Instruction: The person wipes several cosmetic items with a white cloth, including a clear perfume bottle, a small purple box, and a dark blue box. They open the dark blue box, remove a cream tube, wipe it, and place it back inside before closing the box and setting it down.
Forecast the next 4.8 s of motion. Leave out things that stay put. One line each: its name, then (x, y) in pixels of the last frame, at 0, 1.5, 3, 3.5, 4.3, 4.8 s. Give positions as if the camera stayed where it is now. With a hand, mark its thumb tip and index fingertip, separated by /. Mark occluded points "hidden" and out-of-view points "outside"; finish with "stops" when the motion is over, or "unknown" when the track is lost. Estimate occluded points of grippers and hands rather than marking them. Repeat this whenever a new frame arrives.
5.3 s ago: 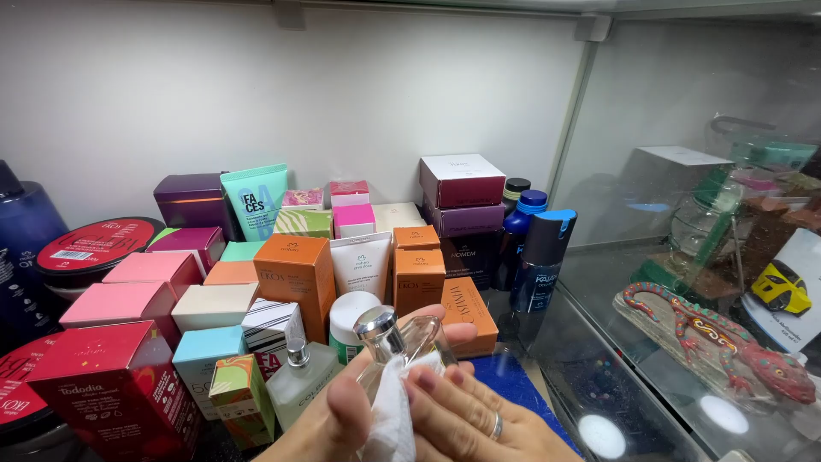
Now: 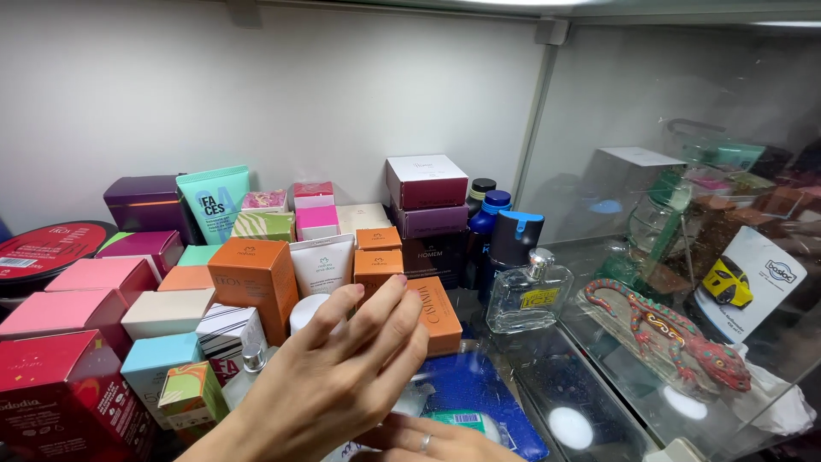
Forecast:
frosted Colbert US perfume bottle: (250, 379) hidden (373, 421) (393, 415) (413, 416) (410, 397)
white cleaning cloth: hidden (484, 377) (485, 361) (437, 429) (463, 374) (398, 423)
left hand: (405, 343)/(405, 330) (354, 320)/(354, 367) (382, 460)/(366, 406) (428, 445)/(396, 428) (442, 452)/(414, 420) (430, 435)/(399, 405)
right hand: outside/(356, 450) (530, 387)/(519, 409) (520, 376)/(478, 381) outside/(432, 420) (500, 389)/(467, 402) outside/(417, 439)

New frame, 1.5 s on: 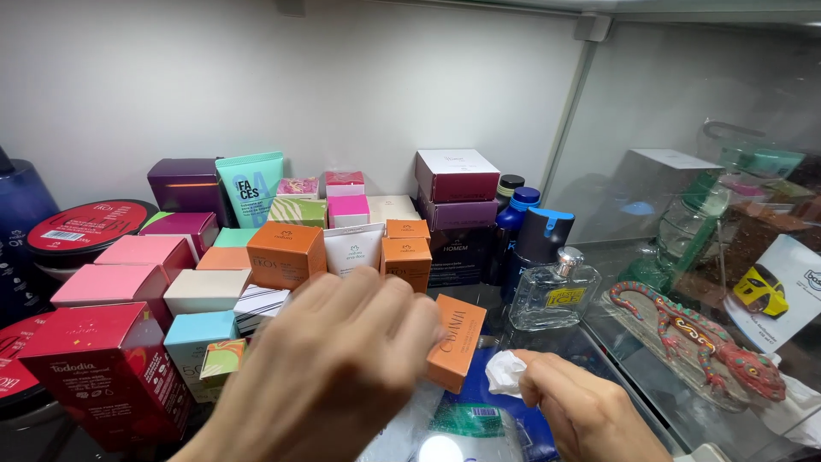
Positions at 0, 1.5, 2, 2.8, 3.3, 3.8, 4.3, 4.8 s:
frosted Colbert US perfume bottle: hidden (399, 409) (419, 405) (438, 407) (435, 388) (421, 407) (426, 402) (423, 411)
white cleaning cloth: (505, 373) (511, 357) (462, 421) (491, 368) (425, 413) (461, 410) (426, 337) (424, 355)
left hand: (388, 309)/(388, 355) (407, 448)/(391, 395) (452, 436)/(422, 418) (466, 443)/(438, 411) (453, 427)/(424, 395) (451, 453)/(426, 415) (444, 456)/(427, 307) (445, 455)/(429, 318)
right hand: (552, 386)/(540, 407) (546, 374)/(503, 377) (496, 459)/(456, 412) (529, 385)/(494, 396) (470, 455)/(443, 429) (491, 442)/(473, 428) (465, 362)/(429, 344) (449, 428)/(426, 367)

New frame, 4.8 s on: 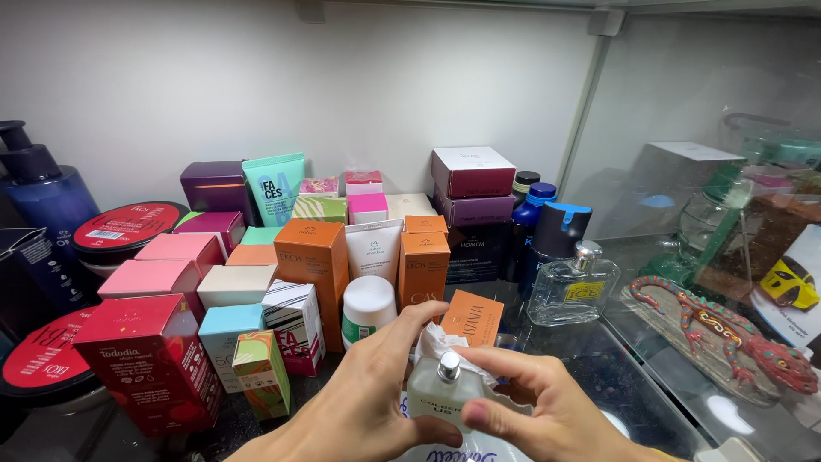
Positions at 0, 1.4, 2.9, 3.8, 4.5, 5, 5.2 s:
frosted Colbert US perfume bottle: (443, 395) (434, 395) (432, 348) (424, 362) (431, 371) (455, 341) (449, 358)
white cleaning cloth: (443, 344) (472, 360) (423, 384) (455, 340) (464, 338) (438, 372) (445, 391)
left hand: (465, 438)/(446, 308) (446, 411)/(438, 381) (413, 311)/(484, 336) (406, 306)/(441, 315) (438, 330)/(440, 322) (403, 304)/(462, 325) (407, 303)/(454, 329)
right hand: (468, 412)/(444, 356) (496, 404)/(483, 397) (467, 442)/(429, 414) (468, 397)/(458, 363) (486, 391)/(468, 357) (455, 432)/(435, 416) (459, 443)/(414, 423)

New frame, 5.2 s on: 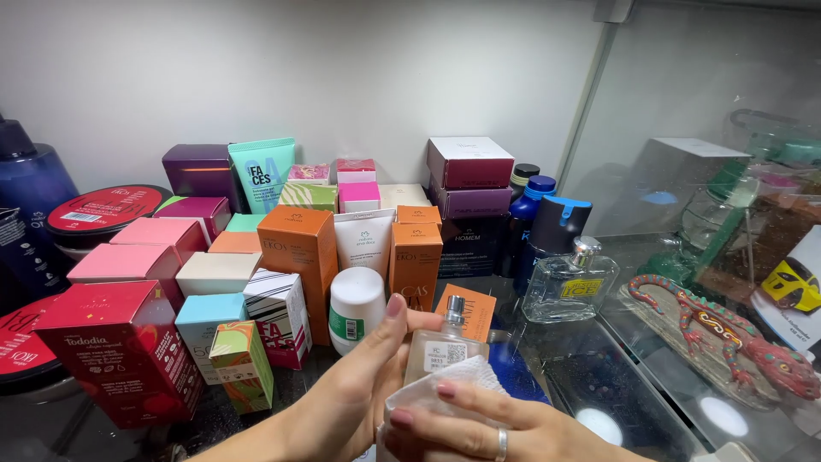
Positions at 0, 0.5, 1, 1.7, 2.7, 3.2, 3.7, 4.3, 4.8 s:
frosted Colbert US perfume bottle: (443, 361) (431, 364) (450, 392) (466, 408) (464, 387) (573, 371) (609, 329) (612, 317) (599, 310)
white cleaning cloth: (436, 395) (477, 424) (473, 393) (468, 344) (443, 450) hidden hidden hidden (426, 398)
left hand: (399, 302)/(449, 329) (417, 313)/(433, 326) (453, 380)/(457, 338) (482, 436)/(472, 336) (432, 394)/(489, 316) (602, 392)/(563, 334) (604, 330)/(598, 288) (616, 316)/(600, 272) (516, 192)/(526, 164)
right hand: (449, 451)/(402, 429) (497, 459)/(473, 421) outside (489, 420)/(464, 370) outside unknown

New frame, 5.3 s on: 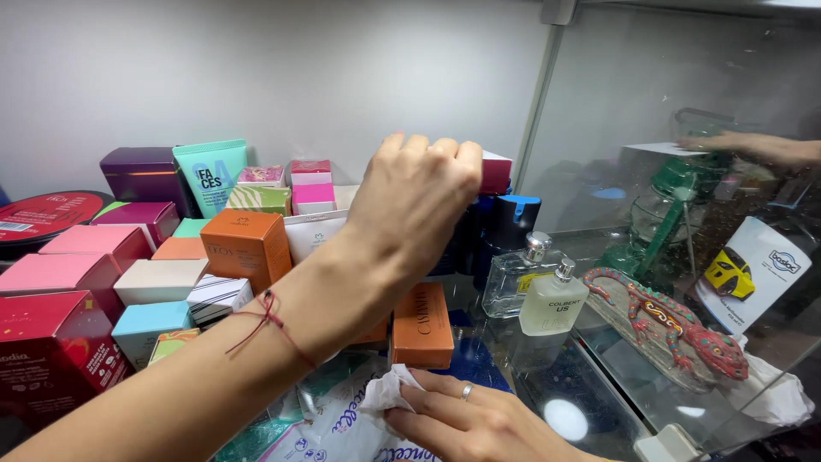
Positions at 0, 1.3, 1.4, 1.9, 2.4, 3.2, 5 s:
white cleaning cloth: (389, 390) (453, 282) (454, 276) (402, 318) (386, 317) (388, 371) (486, 395)
small maroon and white box: (481, 169) (403, 372) (395, 369) (370, 388) (370, 368) (341, 361) (324, 376)
left hand: (427, 174)/(449, 193) (371, 327)/(407, 347) (329, 298)/(421, 356) (386, 328)/(410, 341) (346, 302)/(412, 314) (364, 321)/(390, 345) (394, 410)/(398, 332)
right hand: (426, 435)/(391, 413) (455, 365)/(453, 277) (447, 352)/(449, 265) (452, 358)/(426, 329) (447, 366)/(396, 338) (407, 452)/(376, 429) (510, 441)/(489, 403)

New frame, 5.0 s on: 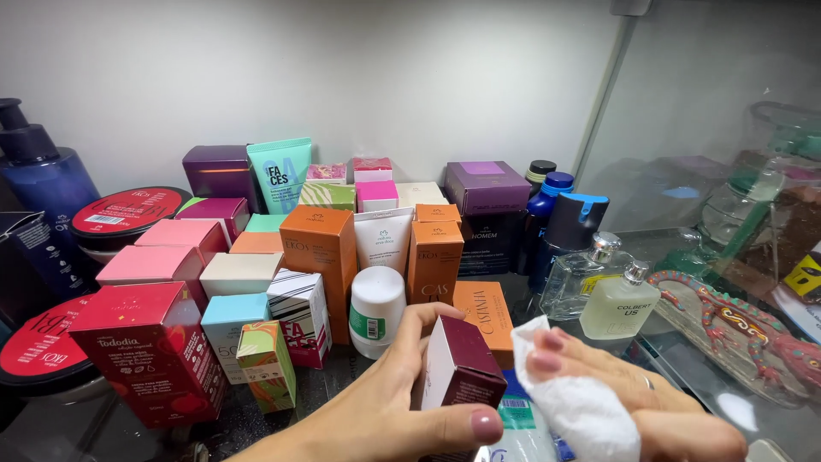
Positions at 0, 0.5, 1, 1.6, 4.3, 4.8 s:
white cleaning cloth: (573, 400) (498, 328) (476, 377) (453, 379) hidden (477, 441)
small maroon and white box: (459, 375) (473, 388) (441, 354) (465, 336) (657, 333) (642, 341)
left hand: (492, 411)/(471, 331) (478, 383)/(511, 330) (402, 288)/(480, 345) (440, 309)/(487, 379) (663, 353)/(620, 308) (476, 225)/(475, 220)
right hand: (606, 450)/(575, 409) (523, 376)/(504, 307) (491, 461)/(441, 428) (478, 461)/(418, 445) unknown

